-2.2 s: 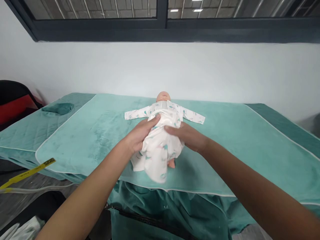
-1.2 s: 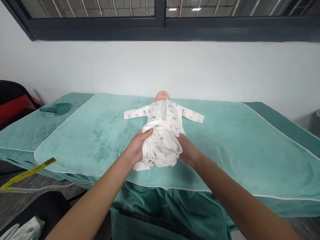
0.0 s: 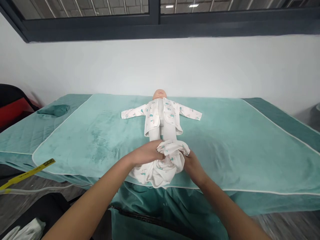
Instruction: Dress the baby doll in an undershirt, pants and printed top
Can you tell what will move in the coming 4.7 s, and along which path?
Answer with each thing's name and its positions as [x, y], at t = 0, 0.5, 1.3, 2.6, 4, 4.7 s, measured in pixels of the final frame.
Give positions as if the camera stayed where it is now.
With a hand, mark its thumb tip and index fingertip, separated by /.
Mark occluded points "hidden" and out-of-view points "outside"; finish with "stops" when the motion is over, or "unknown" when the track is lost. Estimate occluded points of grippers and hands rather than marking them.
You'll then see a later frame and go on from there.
white printed baby pants: [164, 164] [163, 153] [164, 154] [164, 152] [162, 151] [169, 156]
left hand: [164, 159]/[173, 151] [167, 136]/[167, 134] [174, 144]/[174, 135] [166, 134]/[161, 140] [159, 140]/[158, 140] [171, 140]/[170, 141]
right hand: [174, 151]/[171, 146] [176, 141]/[173, 135] [175, 137]/[173, 135] [178, 134]/[176, 132] [177, 135]/[175, 131] [179, 138]/[176, 135]

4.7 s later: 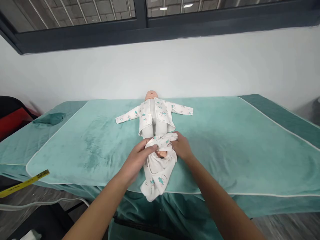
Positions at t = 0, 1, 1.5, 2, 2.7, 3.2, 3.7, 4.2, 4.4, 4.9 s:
white printed baby pants: [160, 162] [154, 157] [151, 162] [156, 160] [150, 154] [150, 152] [150, 152] [145, 152] [148, 158] [148, 164]
left hand: [158, 146]/[159, 147] [150, 138]/[156, 138] [142, 162]/[141, 165] [147, 148]/[141, 152] [145, 144]/[148, 142] [144, 142]/[147, 139] [147, 149]/[151, 145] [145, 146]/[147, 145] [149, 159]/[151, 152] [150, 163]/[149, 157]
right hand: [172, 141]/[169, 139] [157, 136]/[161, 133] [166, 139]/[164, 135] [165, 139]/[162, 137] [143, 133]/[143, 132] [142, 137]/[141, 135] [145, 140]/[144, 137] [144, 145]/[141, 143] [147, 145]/[144, 145] [154, 151]/[155, 149]

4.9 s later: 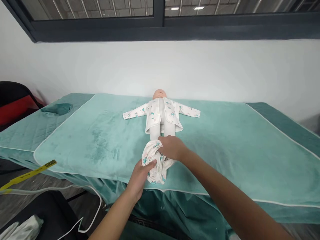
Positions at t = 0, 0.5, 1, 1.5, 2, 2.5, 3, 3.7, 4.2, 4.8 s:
white printed baby pants: [155, 161] [155, 155] [155, 153] [155, 154] [157, 154] [154, 153] [152, 147] [154, 141] [155, 141] [160, 144]
left hand: [159, 160]/[157, 154] [149, 153]/[149, 146] [149, 151]/[148, 145] [148, 154]/[148, 147] [146, 153]/[153, 145] [145, 151]/[149, 144] [147, 149]/[146, 141] [143, 135]/[144, 132] [144, 135]/[145, 130] [159, 127]/[162, 126]
right hand: [162, 149]/[162, 147] [156, 147]/[153, 144] [160, 152]/[152, 145] [162, 151]/[152, 142] [157, 151]/[150, 146] [156, 152]/[150, 146] [155, 145]/[152, 141] [161, 139]/[160, 137] [161, 137]/[162, 135] [169, 154]/[170, 151]

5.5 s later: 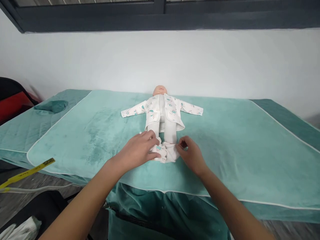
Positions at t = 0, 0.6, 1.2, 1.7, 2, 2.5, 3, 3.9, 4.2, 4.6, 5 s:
white printed baby pants: [165, 151] [163, 153] [166, 156] [169, 157] [170, 156] [170, 156] [169, 151] [168, 151] [167, 148] [163, 146] [163, 146]
left hand: [159, 155]/[156, 149] [166, 143]/[163, 147] [173, 146]/[173, 151] [163, 156]/[162, 157] [159, 156]/[159, 155] [164, 160]/[169, 149] [163, 155]/[165, 147] [160, 153]/[158, 149] [166, 147]/[162, 145] [157, 136]/[153, 139] [161, 130]/[155, 132]
right hand: [178, 146]/[180, 147] [171, 151]/[171, 154] [169, 156]/[171, 156] [179, 166]/[178, 164] [191, 163]/[191, 160] [180, 154]/[178, 154] [176, 149]/[180, 153] [177, 141]/[175, 142] [177, 134]/[178, 133] [185, 124]/[183, 129] [174, 138]/[176, 139]

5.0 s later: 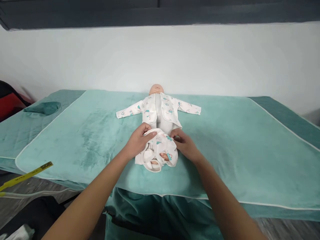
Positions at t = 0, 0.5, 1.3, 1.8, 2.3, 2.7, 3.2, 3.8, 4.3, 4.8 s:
white printed baby pants: [158, 149] [158, 148] [158, 142] [159, 144] [159, 144] [159, 144] [159, 144] [160, 141] [161, 139] [158, 135]
left hand: [156, 133]/[150, 134] [146, 140]/[147, 139] [143, 128]/[145, 124] [144, 128]/[149, 121] [148, 110]/[148, 112] [123, 118]/[123, 119] [147, 134]/[146, 131] [146, 137]/[147, 133] [145, 121]/[143, 124] [145, 112]/[146, 112]
right hand: [170, 140]/[172, 141] [173, 126]/[177, 130] [175, 127]/[176, 127] [174, 120]/[170, 117] [165, 107]/[167, 109] [199, 111]/[200, 115] [170, 131]/[171, 129] [172, 115]/[172, 117] [173, 116]/[173, 116] [170, 116]/[172, 117]

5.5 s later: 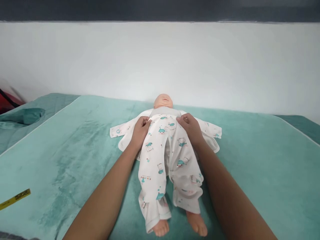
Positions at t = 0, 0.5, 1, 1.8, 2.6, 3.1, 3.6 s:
left hand: [150, 121]/[150, 123] [151, 115]/[150, 117] [150, 121]/[148, 120] [149, 143]/[153, 136] [148, 134]/[150, 132] [152, 134]/[153, 129] [151, 133]/[151, 128]
right hand: [177, 119]/[180, 123] [177, 117]/[178, 120] [178, 119]/[181, 120] [187, 133]/[187, 136] [184, 139]/[183, 135] [183, 136]/[184, 136] [181, 132]/[184, 131]

